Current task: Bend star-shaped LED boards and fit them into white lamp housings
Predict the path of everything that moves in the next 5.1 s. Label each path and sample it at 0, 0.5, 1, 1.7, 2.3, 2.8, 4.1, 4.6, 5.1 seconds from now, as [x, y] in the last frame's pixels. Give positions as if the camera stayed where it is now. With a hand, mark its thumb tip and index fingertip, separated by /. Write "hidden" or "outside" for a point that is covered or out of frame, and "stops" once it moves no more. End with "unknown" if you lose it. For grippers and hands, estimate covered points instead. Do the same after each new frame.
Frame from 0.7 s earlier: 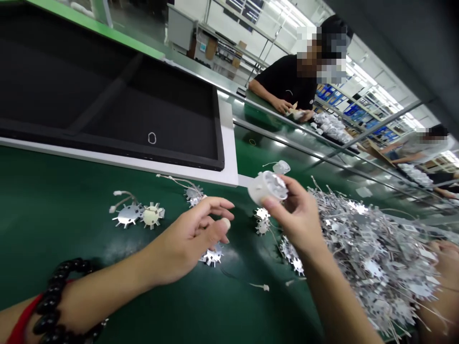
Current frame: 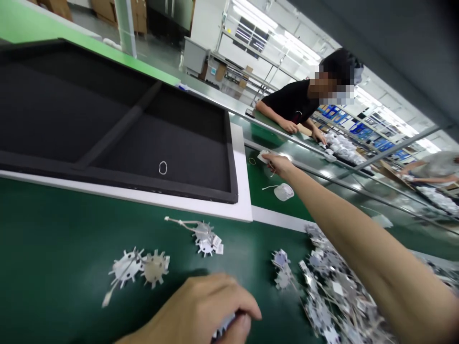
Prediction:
white lamp housing with fitted LED board: [264, 156] [257, 143] [267, 143] [267, 143] [267, 143] [267, 143] hidden hidden hidden
white round lamp housing: [284, 192] [284, 192] [284, 192] [248, 261] [231, 232] [223, 237] [215, 236] [220, 252] [211, 250]
star-shaped LED board with wire: [224, 325] [224, 325] [224, 325] [224, 325] [224, 325] [224, 325] [296, 283] [265, 273] [263, 263]
right hand: [264, 153]/[264, 157] [260, 139]/[261, 143] [248, 169]/[251, 169] [279, 325]/[234, 305] [250, 289]/[248, 280] [249, 302]/[249, 316] [318, 310]/[333, 342] [276, 282]/[280, 314] [274, 267]/[269, 286]

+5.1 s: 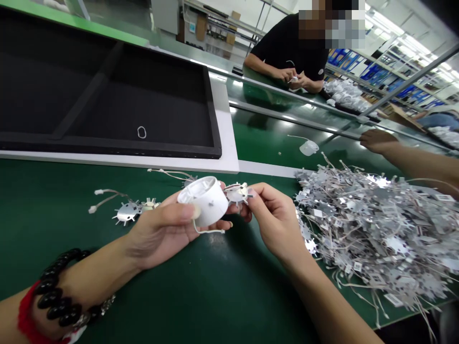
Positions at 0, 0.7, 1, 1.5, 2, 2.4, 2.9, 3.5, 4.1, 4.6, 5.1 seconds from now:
white round lamp housing: [204, 201] [196, 189] [200, 193] [206, 206] [209, 213] [206, 206] [219, 239] [223, 257] [223, 262] [221, 255] [219, 243]
star-shaped LED board with wire: [240, 194] [231, 188] [235, 188] [239, 197] [243, 200] [238, 198] [242, 203] [245, 209] [246, 213] [249, 209] [253, 207]
left hand: [204, 203]/[229, 187] [203, 189]/[216, 170] [205, 202]/[219, 180] [218, 238]/[230, 186] [225, 246]/[233, 194] [217, 232]/[224, 186] [222, 258]/[241, 214] [224, 274]/[249, 228] [225, 277]/[251, 231] [222, 275]/[244, 226] [224, 268]/[242, 213]
right hand: [244, 190]/[241, 206] [234, 201]/[230, 202] [231, 204]/[243, 188] [243, 198]/[233, 182] [245, 205]/[237, 185] [245, 203]/[237, 193] [233, 211]/[238, 191] [240, 220]/[235, 197] [243, 225]/[238, 203] [243, 219]/[238, 200] [239, 215]/[238, 198]

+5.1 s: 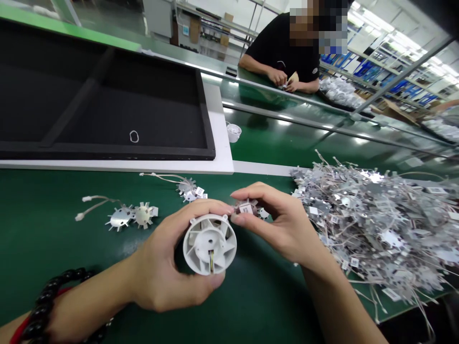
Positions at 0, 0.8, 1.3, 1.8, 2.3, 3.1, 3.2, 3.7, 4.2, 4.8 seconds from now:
white round lamp housing: [210, 246] [193, 203] [198, 213] [201, 215] [203, 222] [206, 207] [206, 207] [208, 208] [213, 218] [213, 219]
star-shaped LED board with wire: [246, 207] [232, 197] [238, 193] [233, 195] [231, 194] [233, 200] [233, 200] [232, 226] [218, 220] [218, 223]
left hand: [217, 271]/[231, 215] [206, 223]/[210, 185] [215, 238]/[216, 189] [220, 243]/[220, 194] [225, 247]/[221, 199] [224, 219]/[215, 189] [225, 219]/[215, 189] [227, 224]/[216, 191] [226, 236]/[223, 196] [225, 240]/[222, 198]
right hand: [231, 217]/[229, 199] [233, 196]/[232, 178] [237, 196]/[245, 184] [229, 200]/[235, 186] [230, 198]/[231, 184] [230, 204]/[242, 199] [231, 204]/[242, 194] [229, 226]/[226, 210] [222, 218]/[218, 203] [226, 220]/[209, 214]

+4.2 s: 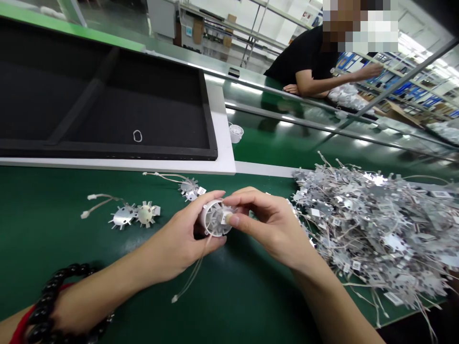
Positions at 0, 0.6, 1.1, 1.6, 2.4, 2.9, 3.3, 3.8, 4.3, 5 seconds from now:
white round lamp housing: [214, 218] [215, 220] [214, 215] [215, 213] [227, 212] [233, 215] [234, 217] [233, 212] [217, 237] [216, 235]
star-shaped LED board with wire: [221, 220] [221, 223] [222, 222] [220, 217] [234, 217] [234, 214] [235, 216] [233, 210] [217, 237] [216, 234]
left hand: [228, 236]/[225, 197] [227, 240]/[224, 198] [226, 235]/[220, 192] [229, 217]/[227, 196] [226, 223]/[221, 195] [213, 217]/[210, 219] [212, 219]/[213, 220] [221, 237]/[225, 232] [212, 248]/[233, 225] [224, 248]/[224, 219]
right hand: [224, 219]/[221, 203] [228, 221]/[212, 214] [229, 218]/[217, 211] [227, 207]/[224, 194] [221, 222]/[214, 200] [232, 232]/[224, 202] [234, 235]/[233, 211] [233, 227]/[228, 196] [247, 205]/[230, 196] [233, 227]/[235, 233]

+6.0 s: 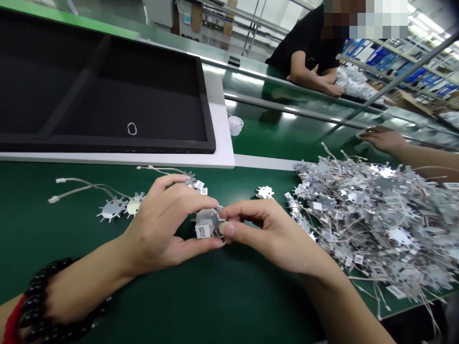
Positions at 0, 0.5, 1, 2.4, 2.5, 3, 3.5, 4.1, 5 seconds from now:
star-shaped LED board with wire: [208, 224] [205, 220] [213, 218] [216, 212] [216, 212] [227, 197] [225, 215] [218, 221] [218, 221]
left hand: [222, 233]/[215, 208] [221, 230]/[211, 204] [216, 226]/[225, 207] [216, 214]/[223, 197] [215, 214]/[224, 198] [214, 212]/[217, 187] [214, 234]/[221, 186] [218, 237]/[223, 205] [215, 233]/[228, 214]
right hand: [217, 228]/[206, 232] [225, 222]/[223, 238] [226, 212]/[218, 224] [222, 218]/[217, 218] [223, 217]/[217, 219] [236, 194]/[234, 201] [226, 210]/[235, 217] [225, 215]/[232, 218] [225, 216]/[231, 223]

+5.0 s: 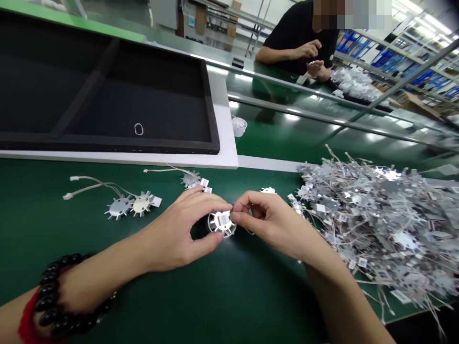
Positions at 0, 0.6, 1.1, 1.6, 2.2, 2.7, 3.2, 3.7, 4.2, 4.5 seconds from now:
left hand: [220, 232]/[233, 214] [220, 233]/[230, 217] [218, 232]/[228, 216] [219, 231]/[231, 213] [224, 230]/[227, 215] [223, 220]/[225, 216] [225, 227]/[224, 213] [220, 218]/[220, 220] [219, 223]/[224, 217] [220, 236]/[229, 203]
right hand: [230, 216]/[235, 223] [231, 218]/[234, 223] [238, 216]/[236, 224] [242, 219]/[234, 226] [238, 219]/[231, 227] [238, 221]/[232, 230] [238, 221]/[232, 228] [239, 215]/[238, 222] [240, 216]/[244, 227] [233, 222]/[228, 213]

